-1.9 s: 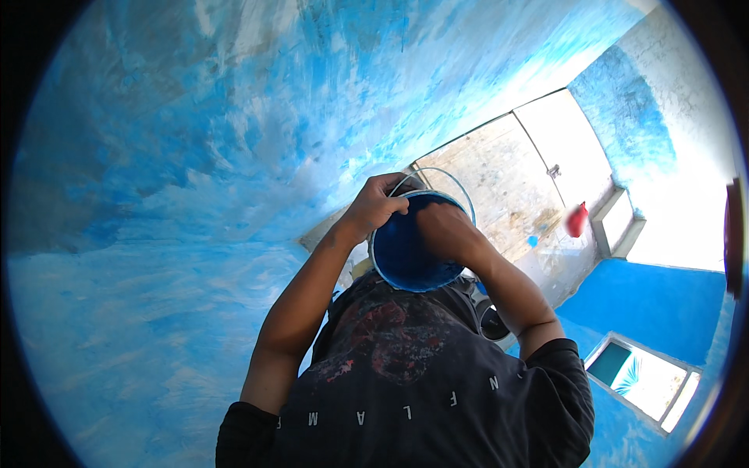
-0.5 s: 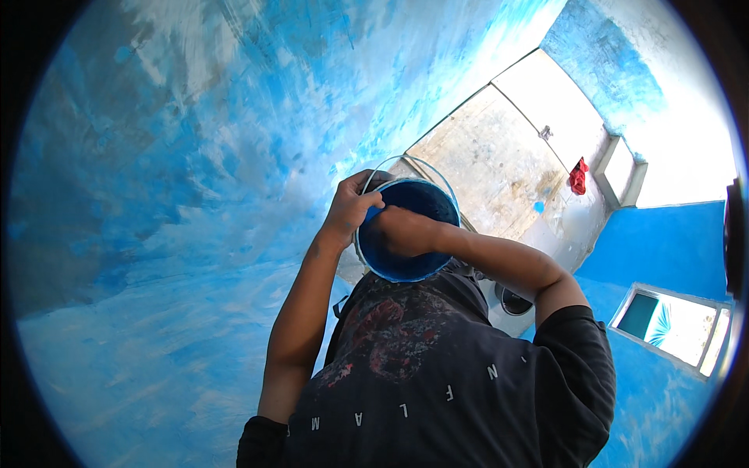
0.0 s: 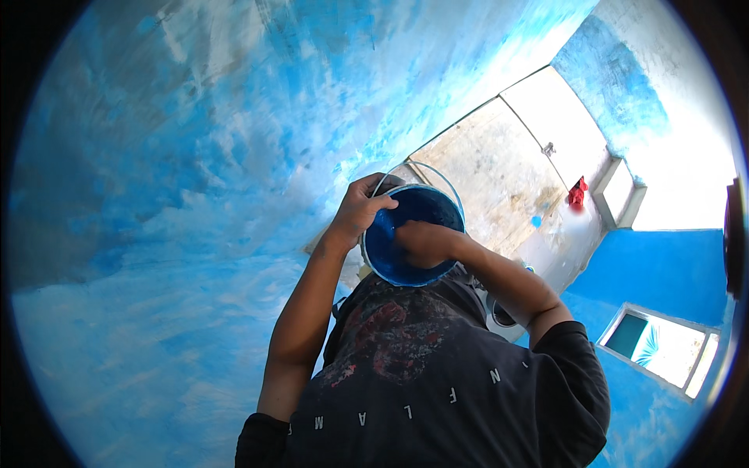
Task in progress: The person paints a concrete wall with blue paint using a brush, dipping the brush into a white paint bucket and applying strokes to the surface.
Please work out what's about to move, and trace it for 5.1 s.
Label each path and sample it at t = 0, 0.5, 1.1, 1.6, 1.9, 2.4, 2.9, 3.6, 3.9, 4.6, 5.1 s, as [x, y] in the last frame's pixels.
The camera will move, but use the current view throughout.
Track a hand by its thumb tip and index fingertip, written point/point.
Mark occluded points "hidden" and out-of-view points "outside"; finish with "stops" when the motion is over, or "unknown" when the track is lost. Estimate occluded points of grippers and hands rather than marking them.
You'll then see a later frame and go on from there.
white paint bucket: [412, 235] [407, 234] [420, 236] [420, 236] [414, 235] [419, 240] [419, 239] [423, 227] [418, 235] [265, 125] [205, 110]
blue paintbrush: [390, 229] [421, 204] [446, 216] [452, 231] [431, 217] [440, 222] [437, 220] [448, 219] [426, 215] [378, 48] hidden
left hand: [393, 201]/[402, 188] [385, 179]/[397, 185] [407, 182]/[409, 189] [408, 184]/[412, 188] [406, 192]/[408, 187] [401, 208]/[402, 180] [402, 206]/[405, 191] [415, 196]/[423, 190] [404, 194]/[413, 188] outside unknown
right hand: [406, 251]/[404, 250] [438, 223]/[432, 211] [452, 234]/[453, 217] [442, 237]/[443, 227] [435, 240]/[422, 225] [446, 244]/[440, 230] [441, 243]/[440, 228] [437, 233]/[445, 232] [416, 228]/[430, 239] [364, 71]/[353, 65] unknown

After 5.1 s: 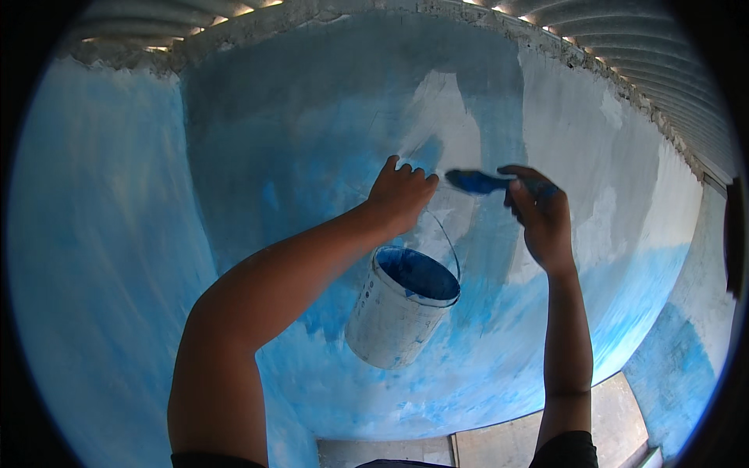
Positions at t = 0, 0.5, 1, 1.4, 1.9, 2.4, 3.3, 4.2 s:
white paint bucket: [401, 308] [398, 300] [404, 304] [405, 303] [404, 304] [404, 304] [405, 304] [369, 320]
blue paintbrush: [491, 183] [467, 121] [464, 103] [481, 78] [449, 81] [456, 101] [431, 137] [433, 139]
left hand: [404, 201]/[422, 181] [392, 193]/[412, 159] [403, 204]/[410, 174] [406, 207]/[413, 171] [407, 207]/[418, 164] [409, 205]/[419, 163] [397, 211]/[397, 199] [367, 231]/[377, 198]
right hand: [511, 184]/[505, 174] [475, 130]/[475, 117] [473, 110]/[475, 100] [486, 85]/[490, 79] [456, 89]/[459, 85] [466, 107]/[467, 99] [440, 144]/[438, 132] [434, 151]/[434, 138]

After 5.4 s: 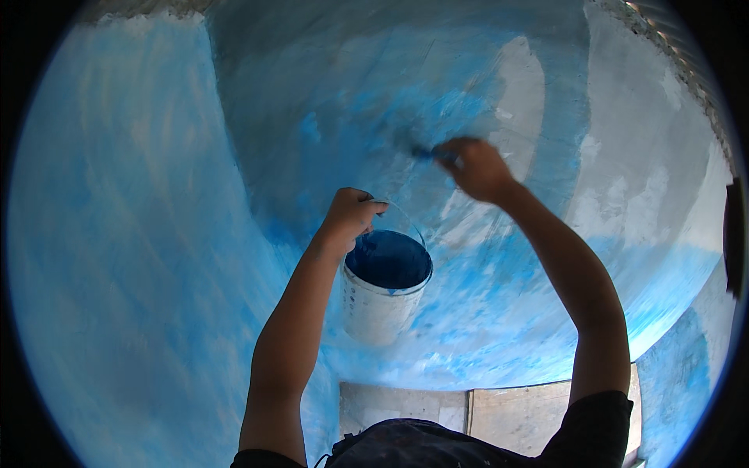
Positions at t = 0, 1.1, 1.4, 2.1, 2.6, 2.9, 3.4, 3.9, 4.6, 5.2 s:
white paint bucket: [385, 284] [358, 327] [360, 325] [376, 315] [382, 315] [378, 319] [380, 317] [381, 320] stops
blue paintbrush: [434, 154] [485, 147] [472, 193] [492, 186] [498, 197] [458, 269] [492, 258] [497, 253] [482, 286] [517, 265]
left hand: [385, 205]/[379, 216] [365, 241]/[353, 257] [362, 245]/[361, 258] [354, 247]/[368, 262] [353, 257]/[365, 270] [362, 264]/[367, 281] [364, 271]/[366, 287] [365, 273]/[370, 287] [365, 274]/[368, 289] [360, 275]/[347, 291]
right hand: [442, 162]/[441, 153] [501, 155]/[492, 144] [486, 210]/[477, 194] [509, 191]/[503, 178] [506, 221]/[504, 207] [462, 284]/[460, 273] [493, 277]/[492, 266] [501, 274]/[498, 263] [483, 306]/[481, 296] [527, 273]/[522, 271]

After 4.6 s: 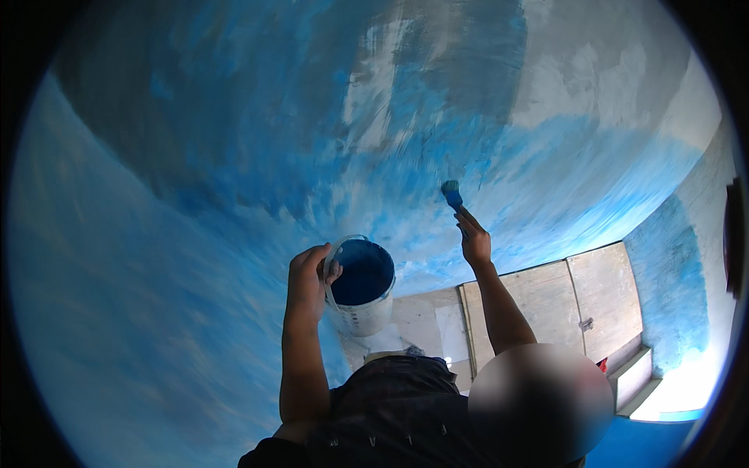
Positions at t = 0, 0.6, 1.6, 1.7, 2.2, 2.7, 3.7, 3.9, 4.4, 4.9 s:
white paint bucket: [362, 287] [361, 288] [365, 284] [361, 286] [362, 293] [353, 297] [356, 303] [352, 305] [354, 304] [357, 299]
blue paintbrush: [455, 204] [488, 174] [465, 229] [466, 203] [458, 213] [472, 129] [454, 189] [453, 131] [462, 121] [436, 165]
left hand: [325, 242]/[334, 256] [320, 243]/[313, 265] [326, 240]/[328, 260] [324, 241]/[325, 261] [325, 247]/[339, 251] [323, 251]/[338, 254] [328, 247]/[340, 251] [323, 249]/[335, 252] [324, 251]/[335, 254] [322, 250]/[332, 261]
right hand: [462, 224]/[457, 215] [501, 181]/[495, 179] [479, 220]/[473, 221] [482, 203]/[475, 205] [472, 211]/[466, 212] [494, 146]/[487, 143] [466, 178]/[465, 174] [472, 159]/[468, 147] [479, 149]/[475, 135] [452, 184]/[447, 172]

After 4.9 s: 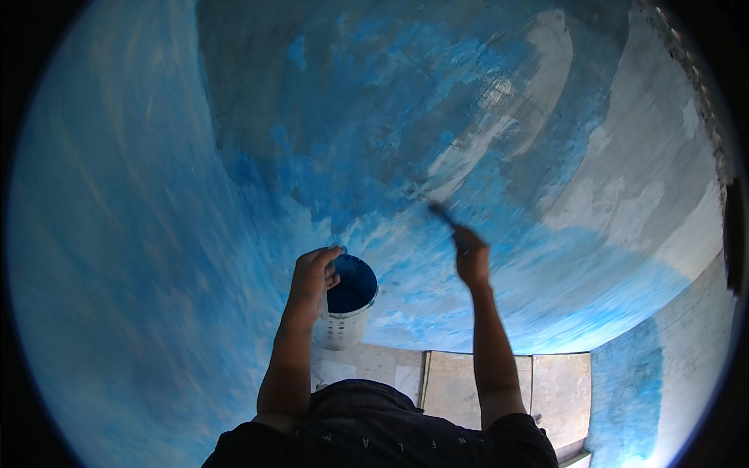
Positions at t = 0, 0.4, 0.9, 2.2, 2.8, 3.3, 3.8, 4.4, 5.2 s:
white paint bucket: [348, 300] [349, 302] [350, 297] [342, 295] [345, 299] [409, 260] [439, 261] [429, 261] [435, 267]
blue paintbrush: [448, 220] [433, 238] [516, 145] [358, 280] [390, 292] [557, 133] [565, 94] [535, 72] [546, 66]
left hand: [337, 246]/[340, 259] [336, 248]/[344, 254] [333, 246]/[341, 251] [336, 256]/[346, 264] [341, 256]/[348, 264] [413, 185]/[423, 194] [470, 160]/[456, 182] [464, 165]/[467, 175] [486, 163]/[480, 178]
right hand: [456, 240]/[455, 229] [441, 247]/[440, 239] [509, 176]/[504, 167] [357, 284]/[355, 279] [409, 290]/[406, 289] [567, 155]/[568, 147] [573, 107]/[572, 97] [552, 71]/[553, 65] [553, 66]/[554, 59]

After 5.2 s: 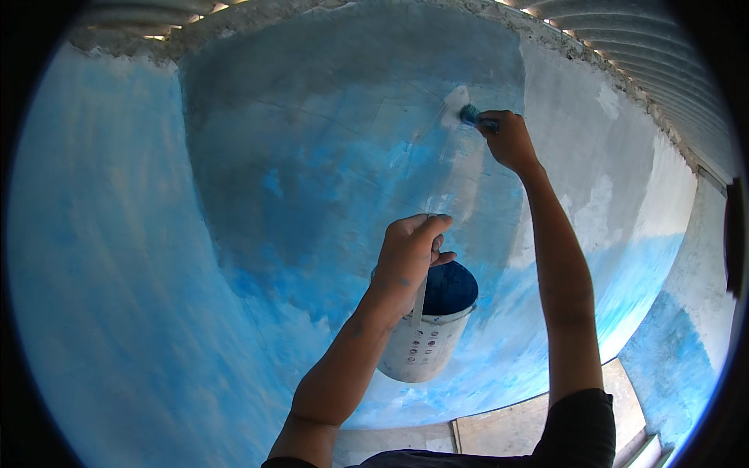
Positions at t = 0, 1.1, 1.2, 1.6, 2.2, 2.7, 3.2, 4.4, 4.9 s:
white paint bucket: [429, 319] [441, 310] [437, 312] [435, 308] [440, 303] [439, 300] [438, 299] [426, 302] [426, 307]
blue paintbrush: [477, 119] [485, 88] [467, 109] [450, 130] [487, 110] [430, 155] [496, 142] [459, 232] [509, 154]
left hand: [447, 220]/[446, 234] [398, 182]/[419, 185] [393, 181]/[414, 184] [393, 190]/[410, 191] [408, 198]/[423, 206] [404, 209]/[421, 217] [422, 225]/[432, 240] [400, 238]/[413, 255] [393, 246]/[408, 263]
right hand: [483, 116]/[483, 109] [482, 96]/[481, 89] [471, 104]/[471, 98] [464, 121]/[460, 115] [485, 129]/[482, 120] [439, 175]/[432, 165] [499, 164]/[497, 158] [474, 221]/[467, 221] [522, 182]/[517, 175]

